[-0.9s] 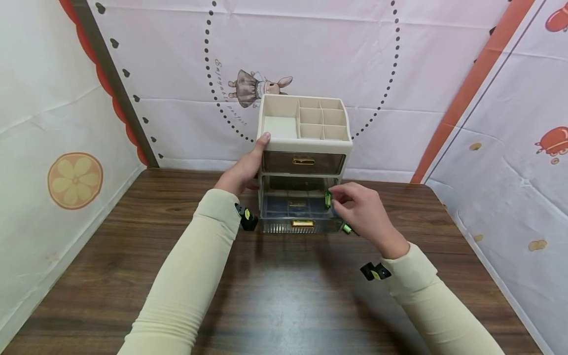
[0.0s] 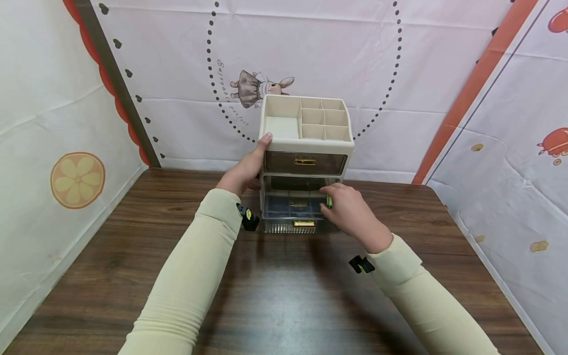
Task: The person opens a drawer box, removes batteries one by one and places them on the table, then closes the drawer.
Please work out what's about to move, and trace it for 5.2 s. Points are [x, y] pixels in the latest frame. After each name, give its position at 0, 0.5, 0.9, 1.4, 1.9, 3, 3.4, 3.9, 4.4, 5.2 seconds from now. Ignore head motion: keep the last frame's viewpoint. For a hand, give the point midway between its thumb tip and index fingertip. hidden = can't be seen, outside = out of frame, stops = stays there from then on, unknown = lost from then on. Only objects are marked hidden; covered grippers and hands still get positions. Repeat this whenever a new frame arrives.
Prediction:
green and gold battery: [329, 201] hidden hidden hidden hidden hidden hidden [308, 199] [313, 199] [323, 198]
right hand: [317, 199] [309, 200] [309, 209] [306, 206] [314, 194] [307, 196] [307, 198] [307, 200] [313, 204] [320, 200]

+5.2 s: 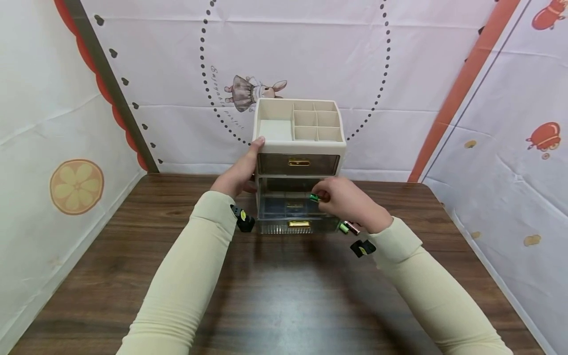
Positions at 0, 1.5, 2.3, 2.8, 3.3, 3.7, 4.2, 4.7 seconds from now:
green and gold battery: [316, 198] [346, 202] [361, 213] [361, 222] [361, 226] [360, 228] [361, 229] hidden
right hand: [313, 200] [345, 203] [359, 216] [360, 223] [360, 227] [359, 229] [360, 226] [350, 223]

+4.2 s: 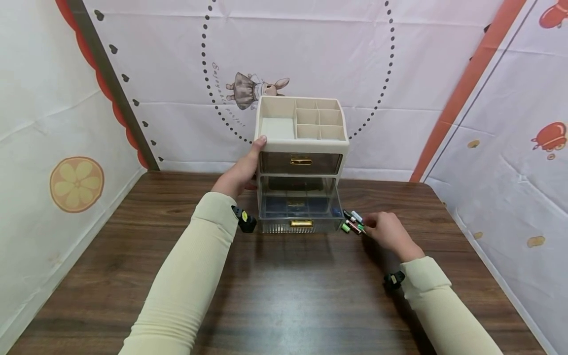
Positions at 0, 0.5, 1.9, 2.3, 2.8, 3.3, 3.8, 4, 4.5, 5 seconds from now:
clear plastic drawer with gold handle: [301, 212] [301, 212] [299, 211] [298, 205] [298, 195] [298, 188] stops
left hand: [259, 145] [259, 145] [254, 162] [255, 162] [255, 162] [254, 163] [258, 171] stops
right hand: [362, 226] [352, 223] [335, 221] [332, 212] [331, 197] [329, 186] [329, 186] [322, 189] [301, 201] [293, 205]

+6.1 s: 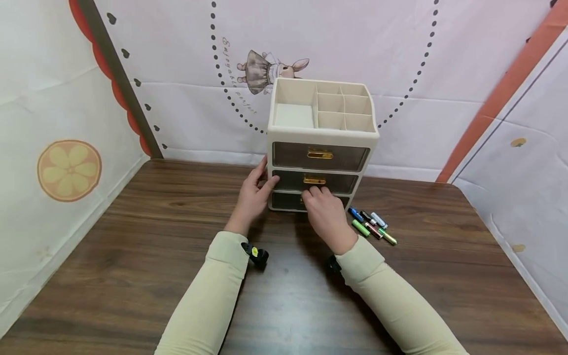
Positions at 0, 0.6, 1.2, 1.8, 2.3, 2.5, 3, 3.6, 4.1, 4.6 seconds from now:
clear plastic drawer with gold handle: [306, 202] [305, 203] [307, 206] [308, 219] [309, 231] stops
dark red battery: hidden hidden hidden [311, 240] [311, 240] [311, 240] [311, 240] [311, 240] [311, 240] [331, 236]
right hand: [305, 198] [303, 199] [303, 203] [306, 232] [305, 249] [302, 253] [301, 253] [321, 232] [317, 224] [319, 237]

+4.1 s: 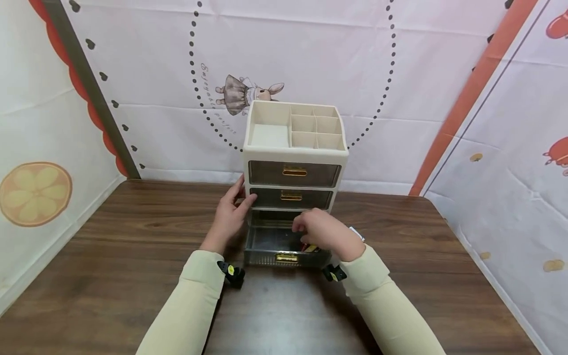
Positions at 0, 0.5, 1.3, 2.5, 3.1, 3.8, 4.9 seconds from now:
dark red battery: [304, 247] [300, 244] [293, 241] [349, 237] [344, 245] hidden [345, 254]
right hand: [295, 237] [297, 251] [289, 245] [342, 242] [339, 251] [339, 249] [336, 231]

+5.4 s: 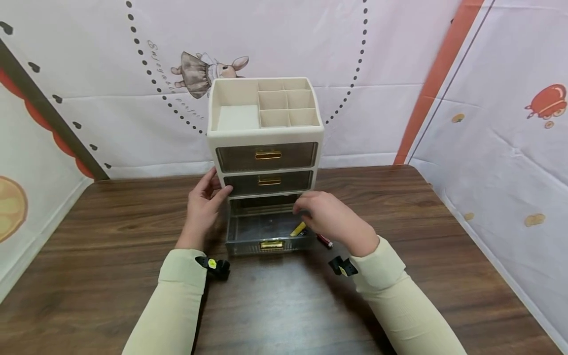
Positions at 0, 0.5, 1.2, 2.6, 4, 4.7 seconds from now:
yellow battery: [298, 229] [298, 229] [289, 232] [304, 209] [337, 239] [338, 238]
right hand: [295, 217] [289, 225] [291, 224] [299, 212] [329, 236] [330, 235]

